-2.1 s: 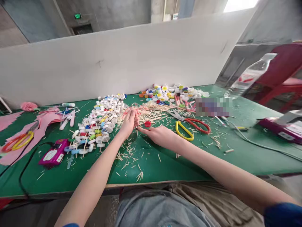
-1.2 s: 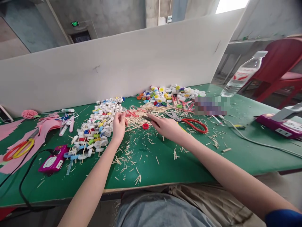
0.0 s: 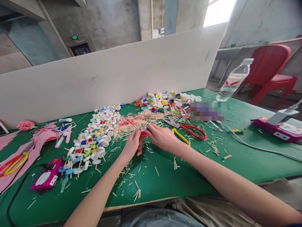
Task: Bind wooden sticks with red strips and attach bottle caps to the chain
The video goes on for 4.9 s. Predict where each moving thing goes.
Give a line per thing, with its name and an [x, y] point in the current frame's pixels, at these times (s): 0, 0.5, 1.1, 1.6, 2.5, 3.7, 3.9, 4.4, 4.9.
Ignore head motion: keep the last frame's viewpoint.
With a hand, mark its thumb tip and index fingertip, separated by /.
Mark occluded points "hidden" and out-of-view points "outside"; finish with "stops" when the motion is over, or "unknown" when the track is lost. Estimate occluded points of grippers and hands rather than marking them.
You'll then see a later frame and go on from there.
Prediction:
red utility knife: hidden hidden [163, 137] [164, 139] [165, 142] [163, 139] [172, 132] hidden hidden
thin wooden stick: [140, 129] [142, 131] [141, 133] [141, 135] hidden hidden hidden hidden hidden
left hand: [141, 129]/[140, 137] [146, 131]/[146, 136] [149, 133]/[146, 140] [150, 133]/[146, 135] [148, 132]/[142, 142] [148, 133]/[136, 141] [148, 137]/[138, 142] [139, 129]/[141, 133] [141, 129]/[142, 134]
right hand: [146, 131]/[148, 133] [146, 133]/[150, 132] [152, 130]/[153, 131] [147, 135]/[150, 133] [150, 135]/[153, 135] [151, 134]/[151, 134] [156, 126]/[160, 128] [147, 128]/[151, 125] [143, 131]/[148, 127]

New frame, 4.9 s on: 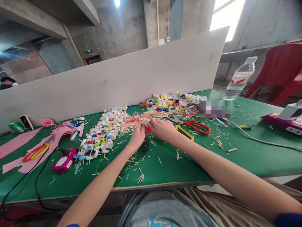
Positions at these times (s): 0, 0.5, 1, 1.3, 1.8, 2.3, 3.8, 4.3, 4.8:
left hand: [146, 123]/[147, 128] [150, 124]/[148, 129] [151, 126]/[146, 132] [151, 126]/[143, 134] [147, 123]/[144, 132] [151, 126]/[147, 131] [147, 123]/[148, 129] [150, 125]/[146, 132] [151, 126]/[142, 134]
right hand: [148, 125]/[152, 122] [149, 126]/[151, 126] [150, 128]/[152, 125] [152, 128]/[154, 127] [149, 124]/[154, 123] [149, 128]/[152, 126] [148, 126]/[152, 126] [149, 128]/[152, 125] [151, 127]/[155, 128]

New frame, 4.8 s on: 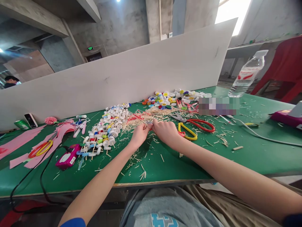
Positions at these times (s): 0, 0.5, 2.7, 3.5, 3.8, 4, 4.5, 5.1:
left hand: [154, 123]/[145, 131] [147, 122]/[147, 128] [149, 121]/[149, 127] [155, 123]/[151, 129] [155, 123]/[147, 131] [152, 122]/[146, 130] [146, 123]/[146, 128] [144, 122]/[145, 127]
right hand: [155, 125]/[158, 125] [155, 119]/[160, 119] [151, 124]/[155, 123] [157, 125]/[158, 124] [156, 123]/[159, 124] [159, 118]/[166, 120] [156, 119]/[162, 120] [151, 129]/[152, 124]

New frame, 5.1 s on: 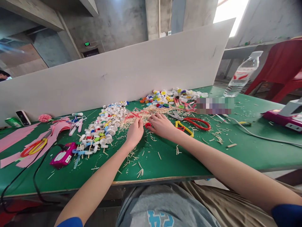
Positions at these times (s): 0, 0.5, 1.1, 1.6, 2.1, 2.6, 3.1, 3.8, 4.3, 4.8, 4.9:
red bottle cap: [148, 125] [146, 123] [145, 121] [144, 121] [143, 120] [147, 120] [149, 117] [149, 119] [149, 119] [150, 121] [150, 122]
thin wooden stick: hidden hidden hidden [138, 119] [138, 117] [141, 118] [143, 119] [144, 120] [145, 121] [146, 123] [146, 124]
right hand: [148, 127]/[149, 122] [146, 126]/[144, 120] [146, 121]/[143, 118] [150, 117]/[149, 119] [151, 118]/[150, 115] [146, 124]/[147, 119] [148, 122]/[146, 117] [150, 120]/[145, 118] [151, 123]/[146, 118] [151, 125]/[146, 122] [151, 125]/[146, 123]

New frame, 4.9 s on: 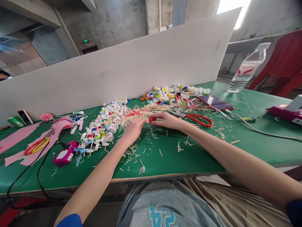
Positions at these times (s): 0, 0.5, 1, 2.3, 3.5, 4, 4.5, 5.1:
red bottle cap: [151, 119] [150, 120] [149, 122] [148, 119] [146, 117] stops
left hand: [143, 123]/[147, 122] [143, 123]/[146, 122] [144, 124]/[148, 123] [145, 122]/[145, 123] [143, 113]/[151, 116] [142, 112]/[151, 114] [141, 113]/[151, 113] [142, 114]/[151, 116]
right hand: [151, 123]/[147, 120] [151, 124]/[146, 121] [150, 126]/[145, 123] [148, 123]/[146, 120] [148, 112]/[145, 118] [145, 112]/[140, 116] [144, 113]/[140, 118] [146, 113]/[143, 119]

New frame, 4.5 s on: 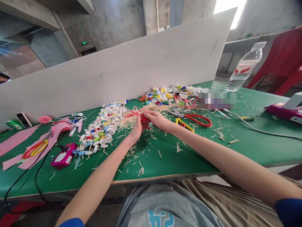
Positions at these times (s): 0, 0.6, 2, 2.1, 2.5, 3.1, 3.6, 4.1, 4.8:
red bottle cap: [143, 119] [144, 118] [141, 110] [141, 110] [141, 110] [139, 109] [138, 109] [140, 109] [142, 109]
red utility knife: hidden hidden [168, 126] [168, 126] [168, 123] [166, 117] [164, 127] stops
red and yellow scissors: [190, 120] [190, 120] [186, 122] [186, 121] [182, 113] [182, 112] [178, 95] [170, 108] [168, 120]
left hand: [139, 114]/[150, 114] [141, 115]/[150, 117] [138, 116]/[140, 117] stops
right hand: [143, 114]/[139, 118] [144, 114]/[142, 120] [180, 122]/[184, 118] [181, 123]/[184, 119] [177, 118]/[179, 110] [176, 114]/[181, 113] [177, 89]/[171, 98] [159, 110]/[163, 105] [157, 125]/[161, 118]

